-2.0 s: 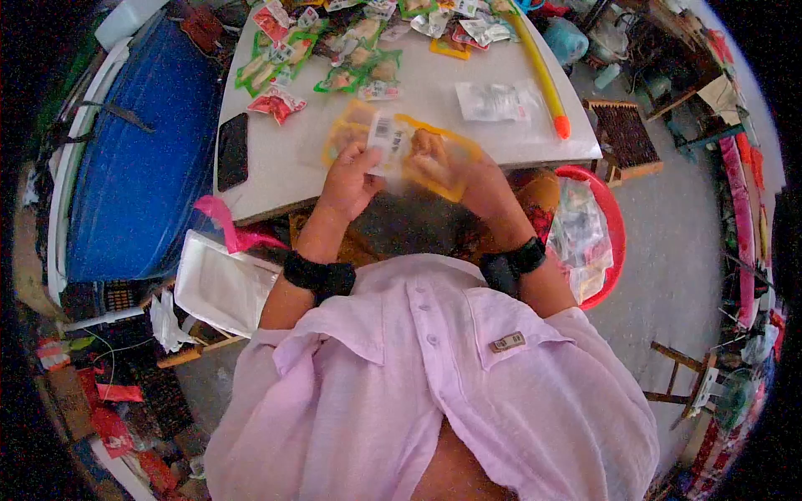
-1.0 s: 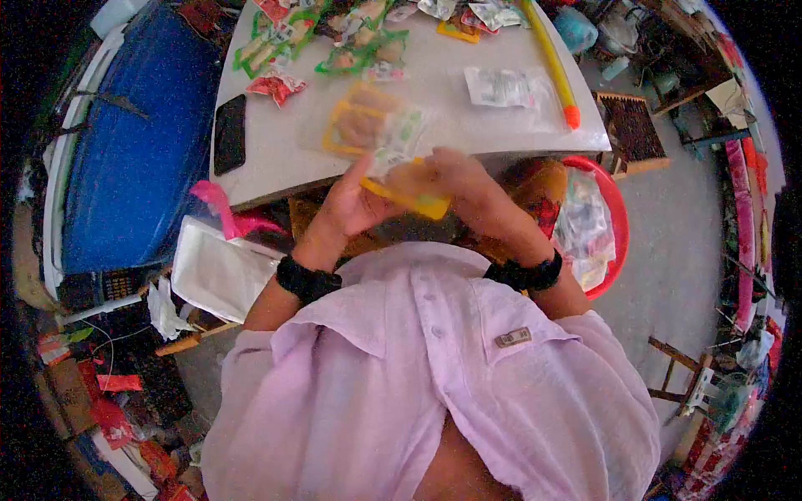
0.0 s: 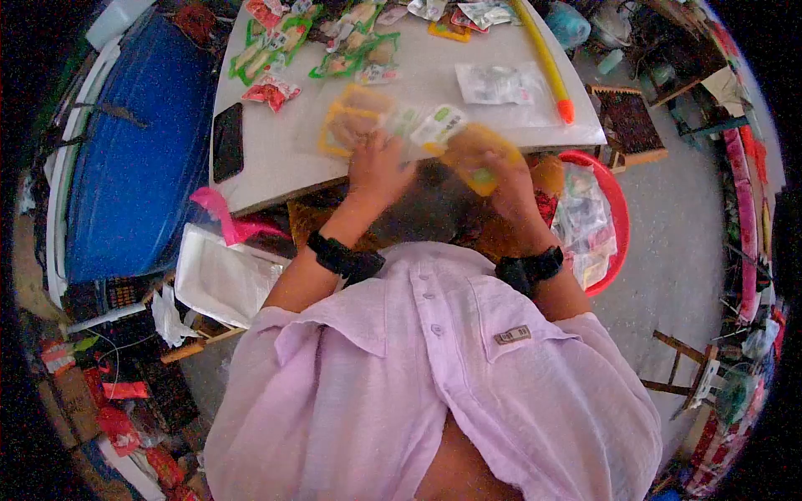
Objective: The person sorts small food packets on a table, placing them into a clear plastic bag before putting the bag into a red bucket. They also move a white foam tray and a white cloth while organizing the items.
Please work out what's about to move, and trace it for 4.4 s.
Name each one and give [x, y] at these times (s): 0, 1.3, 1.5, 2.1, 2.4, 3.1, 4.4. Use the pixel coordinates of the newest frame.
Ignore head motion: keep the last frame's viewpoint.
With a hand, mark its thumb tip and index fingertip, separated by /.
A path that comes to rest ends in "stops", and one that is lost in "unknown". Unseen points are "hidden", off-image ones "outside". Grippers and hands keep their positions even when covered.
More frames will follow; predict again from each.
yellow-edged food packet: [467, 149] [383, 123] [375, 121] [368, 118] [371, 116] hidden hidden
yellow-edged food packet: [361, 121] [335, 137] [330, 138] [335, 140] [336, 133] hidden hidden
clear plastic bag: [356, 125] [361, 128] [359, 128] [361, 128] [363, 123] [438, 201] [590, 196]
left hand: [405, 160]/[395, 142] [399, 161]/[396, 153] [397, 163]/[394, 153] [396, 172]/[397, 158] [378, 162]/[380, 148] [389, 177]/[400, 168] [357, 244]/[357, 236]
right hand: [488, 155]/[481, 139] [404, 155]/[394, 137] [413, 160]/[419, 154] [407, 153]/[405, 144] [431, 134]/[437, 111] [482, 208]/[485, 197] [621, 189]/[622, 188]

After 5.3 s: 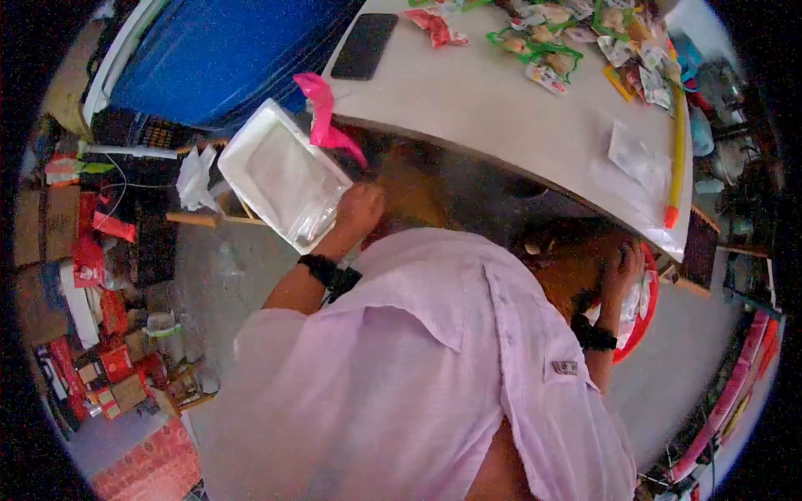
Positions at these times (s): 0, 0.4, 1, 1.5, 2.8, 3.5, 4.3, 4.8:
clear plastic bag: hidden hidden hidden [301, 193] [534, 110] [495, 76] [534, 111] [545, 119]
green-edged food packet: [553, 66] [553, 66] [553, 66] [553, 66] [553, 66] [559, 64] [566, 140] [555, 156]
left hand: [377, 201]/[375, 192] [299, 201]/[292, 190] [311, 208]/[297, 190] [302, 210]/[297, 202] [516, 134]/[520, 105] [503, 118]/[497, 116] [521, 130]/[522, 112] [529, 149]/[536, 133]
right hand: [620, 254]/[625, 246] [621, 253]/[626, 243] [622, 252]/[628, 246] [621, 251]/[627, 244] [528, 111]/[532, 102] [562, 79]/[573, 82] [583, 158]/[581, 154] [569, 155]/[569, 151]

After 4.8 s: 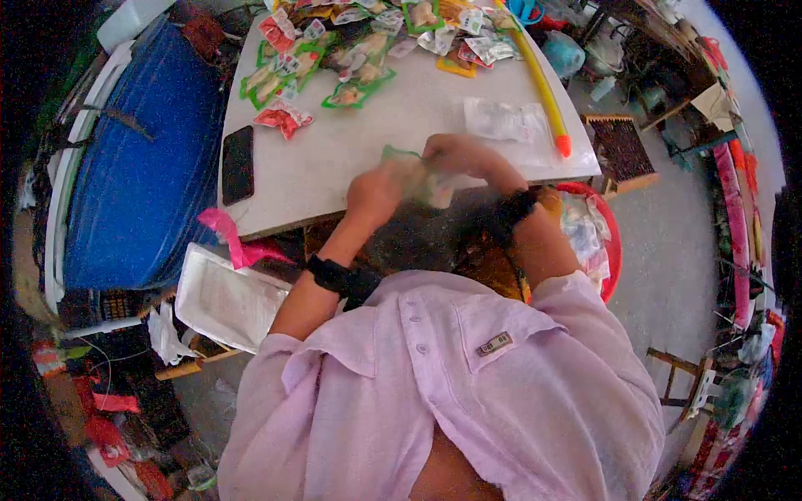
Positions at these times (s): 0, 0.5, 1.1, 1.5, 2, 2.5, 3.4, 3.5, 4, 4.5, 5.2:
clear plastic bag: [363, 163] [367, 155] [364, 139] [363, 139] [363, 139] [363, 139] [361, 141] [362, 141] [363, 141] [363, 142] [370, 152]
green-edged food packet: [412, 174] [377, 150] [369, 139] [362, 138] stops
green-edged food packet: [350, 93] [350, 93] [350, 93] [354, 89] [377, 96] [453, 173] [459, 158] [450, 159] [466, 138] [434, 162] [381, 162]
left hand: [394, 181]/[394, 163] [393, 178]/[397, 156] [366, 133]/[363, 115] [344, 103]/[347, 93] [338, 98]/[342, 97] [417, 201]/[430, 191] [406, 165]/[397, 163] [404, 162]/[397, 163] [401, 161]/[395, 162] [411, 166]/[405, 165] [410, 179]/[404, 179]
right hand: [429, 164]/[430, 159] [411, 167]/[418, 166] [417, 151]/[418, 147] [416, 154]/[417, 148] [441, 137]/[441, 127] [483, 143]/[450, 148] [483, 169]/[478, 162] [472, 173]/[471, 165] [483, 157]/[482, 149] [452, 178]/[452, 167] [424, 171]/[424, 164]

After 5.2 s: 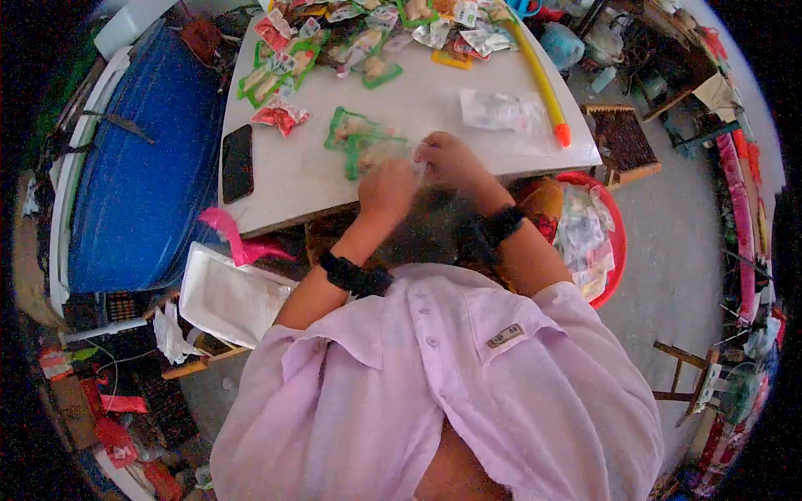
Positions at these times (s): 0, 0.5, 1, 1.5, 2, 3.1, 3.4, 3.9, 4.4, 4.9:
clear plastic bag: [366, 145] [357, 149] [375, 156] [450, 230] [609, 233] [587, 231] hidden hidden hidden hidden
green-edged food packet: [357, 128] [355, 125] [389, 143] [476, 227] hidden hidden hidden hidden hidden hidden
green-edged food packet: [377, 155] [342, 151] [360, 159] [473, 249] hidden hidden hidden hidden hidden hidden
left hand: [406, 171]/[400, 171] [407, 189]/[401, 171] [381, 180]/[384, 168] [382, 197]/[393, 190] [383, 220]/[385, 219] [356, 251]/[354, 247] [318, 258]/[316, 254] [254, 297]/[242, 294] [261, 307]/[255, 305] [246, 315]/[245, 316]
right hand: [421, 163]/[420, 156] [428, 160]/[424, 147] [423, 160]/[420, 148] [509, 213]/[512, 207] [627, 230]/[629, 236] [621, 255]/[623, 253] [570, 202]/[575, 192] [545, 197]/[545, 186] [537, 197]/[538, 187] [537, 197]/[538, 188]

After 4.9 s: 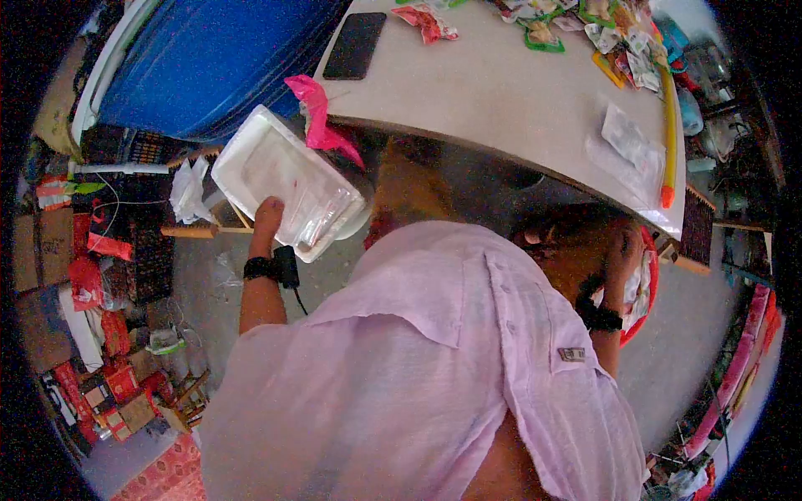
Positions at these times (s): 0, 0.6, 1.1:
clear plastic bag: [288, 194] [348, 68] [503, 106]
left hand: [281, 201]/[279, 201] [405, 84]/[398, 75] [511, 116]/[509, 99]
right hand: [622, 235]/[626, 228] [597, 174]/[604, 161] [519, 104]/[524, 99]

